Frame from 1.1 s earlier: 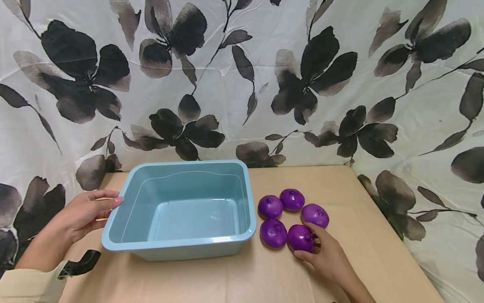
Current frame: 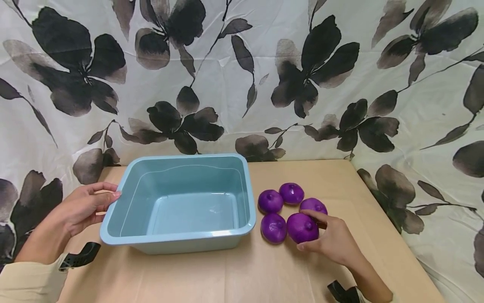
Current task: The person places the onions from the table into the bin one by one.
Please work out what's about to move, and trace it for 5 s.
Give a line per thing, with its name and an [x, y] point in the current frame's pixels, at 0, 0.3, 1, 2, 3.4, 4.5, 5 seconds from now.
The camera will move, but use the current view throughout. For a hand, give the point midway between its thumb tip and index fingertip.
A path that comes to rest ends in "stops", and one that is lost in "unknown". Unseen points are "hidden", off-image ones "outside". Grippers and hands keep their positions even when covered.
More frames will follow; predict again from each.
purple onion: [302, 228] [298, 222] [282, 212] [249, 200] [204, 179] [171, 176] [159, 179]
right hand: [305, 229] [300, 224] [285, 212] [252, 203] [207, 181] [174, 177] [162, 180]

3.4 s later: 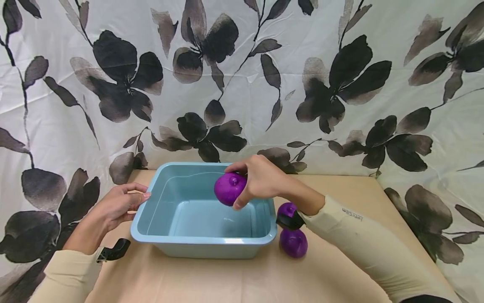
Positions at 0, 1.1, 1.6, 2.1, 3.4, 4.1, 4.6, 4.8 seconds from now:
purple onion: [231, 189] [199, 184] [187, 187] [183, 190] [178, 203] [181, 206] [186, 208] [188, 211]
right hand: [233, 191] [201, 185] [189, 187] [185, 190] [180, 204] [184, 206] [183, 204] [182, 197]

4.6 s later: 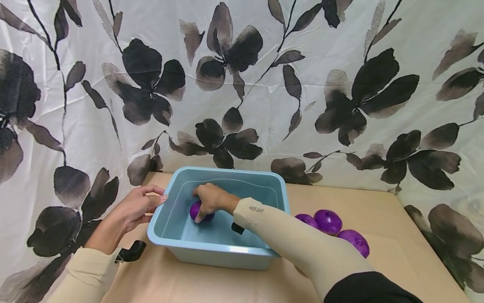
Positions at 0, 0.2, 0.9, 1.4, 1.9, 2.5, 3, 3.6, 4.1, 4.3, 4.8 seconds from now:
purple onion: [354, 243] [354, 243] [354, 243] [354, 243] [354, 243] [354, 243] [357, 243] [360, 242] [369, 238] [370, 237] [367, 232]
right hand: [198, 208] [198, 201] [249, 199] [305, 201] [342, 211] [363, 231] [362, 244] [361, 242] [370, 236] [369, 234] [364, 228]

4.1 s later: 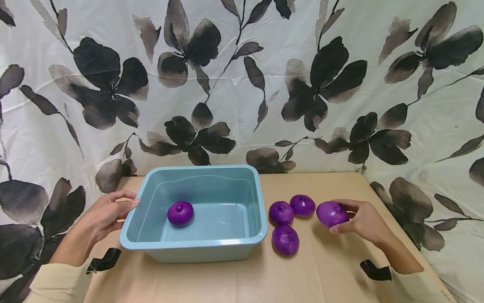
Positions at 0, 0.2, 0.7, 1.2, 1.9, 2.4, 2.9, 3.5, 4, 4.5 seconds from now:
purple onion: [332, 215] [332, 213] [325, 207] [308, 205] [278, 199] [256, 194] [237, 192] [212, 197] [197, 201] [183, 203]
right hand: [337, 215] [336, 213] [329, 207] [313, 206] [284, 199] [260, 194] [241, 194] [216, 199] [201, 204] [187, 204]

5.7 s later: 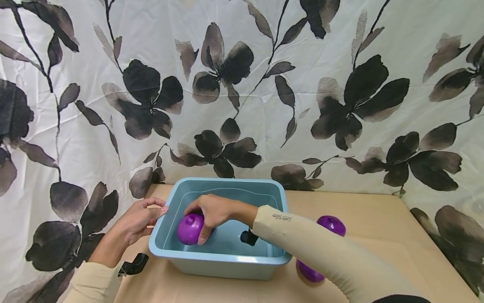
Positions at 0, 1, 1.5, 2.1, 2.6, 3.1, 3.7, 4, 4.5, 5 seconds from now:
purple onion: [192, 229] [190, 236] [188, 240] [198, 248] stops
purple onion: [331, 226] [331, 226] [331, 226] [331, 226] [331, 226] [331, 226] [331, 226] [332, 237] [333, 235] [340, 229]
right hand: [195, 230] [194, 238] [194, 242] [202, 214] [260, 195] [320, 197] [340, 226] [337, 231] [337, 229] [341, 224]

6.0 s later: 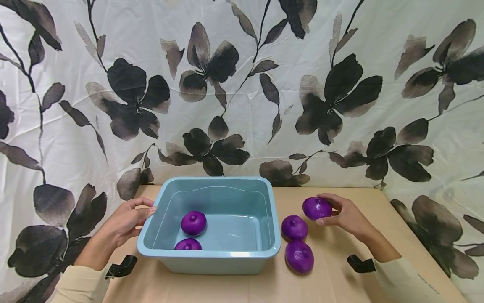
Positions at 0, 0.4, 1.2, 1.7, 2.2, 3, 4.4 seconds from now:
purple onion: [317, 208] [313, 205] [304, 203] [297, 203] [285, 202] [254, 201] [225, 187]
right hand: [323, 208] [319, 206] [310, 203] [305, 203] [293, 199] [264, 197] [227, 187]

